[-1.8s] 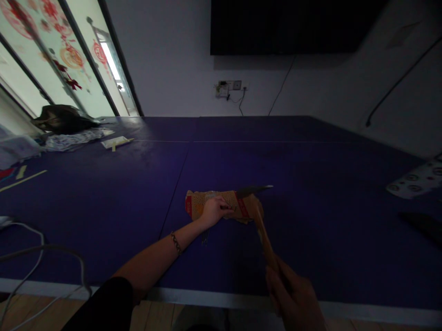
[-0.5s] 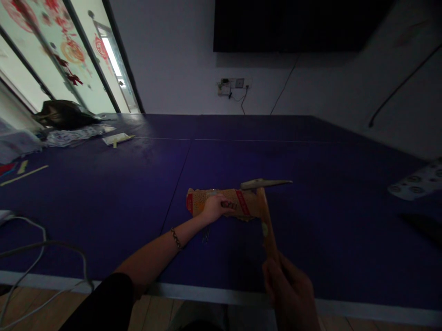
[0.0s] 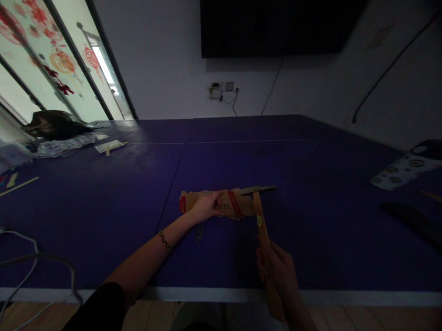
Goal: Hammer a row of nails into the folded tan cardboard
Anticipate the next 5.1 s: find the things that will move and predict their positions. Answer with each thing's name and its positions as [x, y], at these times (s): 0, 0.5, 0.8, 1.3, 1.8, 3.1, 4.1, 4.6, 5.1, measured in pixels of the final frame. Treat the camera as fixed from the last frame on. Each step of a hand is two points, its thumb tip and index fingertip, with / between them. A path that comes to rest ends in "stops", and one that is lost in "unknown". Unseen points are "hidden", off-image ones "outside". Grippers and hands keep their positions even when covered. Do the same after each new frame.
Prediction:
wooden-handled hammer: [263, 235] [264, 234] [265, 234] [264, 234] [252, 235] [250, 232] [251, 232] [248, 235] [236, 237]
small metal nail: hidden [196, 228] [192, 230] [189, 236] [199, 208] [219, 208] stops
left hand: [222, 216]/[223, 193] [193, 230]/[193, 232] [190, 234]/[189, 236] [183, 241]/[186, 241] [198, 206]/[203, 206] [219, 210]/[220, 213] stops
right hand: [262, 244]/[256, 240] [262, 242]/[257, 241] [263, 240]/[257, 240] [262, 242]/[257, 241] [248, 245]/[245, 251] [247, 247]/[244, 251] [249, 247]/[246, 254] [250, 261]/[244, 257] [240, 267]/[238, 257]

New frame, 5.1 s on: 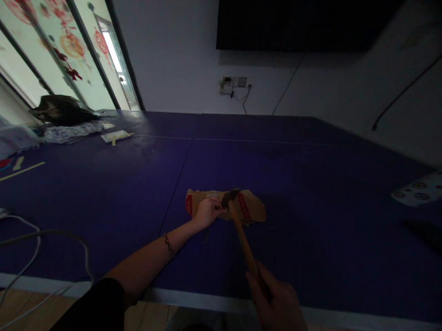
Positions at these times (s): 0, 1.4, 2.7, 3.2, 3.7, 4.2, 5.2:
wooden-handled hammer: [244, 243] [245, 240] [247, 239] [249, 240] [244, 243] [248, 240] [258, 240]
right hand: [248, 276]/[244, 263] [248, 276]/[245, 261] [249, 271]/[246, 258] [251, 271]/[248, 259] [246, 275]/[246, 261] [250, 274]/[248, 257] [258, 278]/[255, 260]

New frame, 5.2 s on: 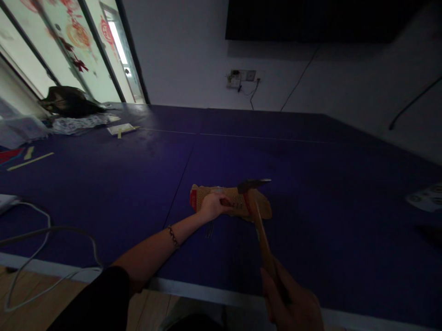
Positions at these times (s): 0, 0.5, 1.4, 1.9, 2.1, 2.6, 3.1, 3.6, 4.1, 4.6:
wooden-handled hammer: [262, 237] [269, 240] [265, 241] [276, 237] [277, 238] [276, 239] [277, 240] [274, 241] [263, 239] [264, 237]
small metal nail: hidden hidden hidden hidden [208, 229] [208, 229] [204, 227] [196, 232] [207, 199] [226, 203]
left hand: [231, 209]/[230, 205] [238, 212]/[237, 201] [240, 208]/[237, 209] [239, 210]/[237, 207] [235, 214]/[237, 199] [202, 206]/[201, 208] [200, 227]/[200, 229] [188, 237]/[190, 240] [208, 199]/[208, 200] [224, 203]/[226, 204]
right hand: [262, 275]/[259, 257] [272, 275]/[267, 261] [267, 274]/[263, 261] [274, 261]/[265, 255] [275, 253]/[266, 249] [276, 252]/[266, 250] [276, 252]/[267, 248] [272, 250]/[263, 253] [260, 251]/[254, 254] [261, 253]/[259, 261]

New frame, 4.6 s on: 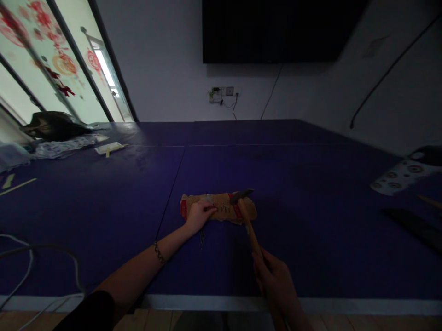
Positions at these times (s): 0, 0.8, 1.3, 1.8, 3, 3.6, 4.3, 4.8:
wooden-handled hammer: [253, 238] [254, 238] [254, 239] [254, 239] [253, 239] [253, 239] [258, 239] [243, 238]
right hand: [251, 254]/[251, 263] [253, 256]/[249, 258] [253, 256]/[249, 255] [253, 256]/[249, 254] [252, 256]/[248, 255] [252, 256]/[247, 256] [257, 257]/[252, 254] [244, 267]/[241, 260]

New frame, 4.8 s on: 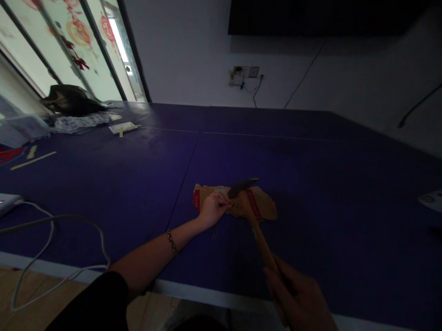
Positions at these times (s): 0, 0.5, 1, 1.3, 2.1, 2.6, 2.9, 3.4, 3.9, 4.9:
wooden-handled hammer: [260, 238] [253, 238] [257, 237] [250, 239] [250, 239] [251, 239] [270, 235] [278, 237] stops
left hand: [229, 207]/[229, 209] [229, 208]/[229, 209] [229, 208]/[230, 209] [229, 208]/[230, 210] [231, 208]/[231, 205] [230, 206]/[228, 209] [230, 207]/[230, 206] [230, 208]/[230, 205] [215, 201]/[216, 194] [203, 229]/[204, 230]

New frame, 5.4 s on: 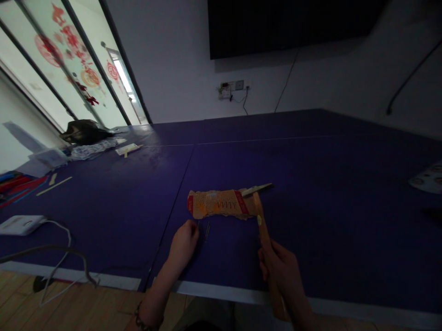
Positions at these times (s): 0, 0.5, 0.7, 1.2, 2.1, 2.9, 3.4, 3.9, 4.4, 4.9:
small metal nail: [198, 223] [208, 201] [214, 199] [217, 205] [216, 205] [214, 203] [219, 207] stops
left hand: [195, 231]/[198, 233] [208, 202]/[209, 204] [216, 201]/[215, 204] [217, 208]/[219, 208] [216, 207]/[220, 207] [215, 205]/[219, 204] [221, 210]/[222, 210] [219, 210]/[219, 207] [221, 209]/[218, 211] [221, 208]/[218, 211]
right hand: [259, 239]/[259, 250] [259, 240]/[259, 253] [259, 240]/[259, 253] [258, 245]/[257, 254] stops

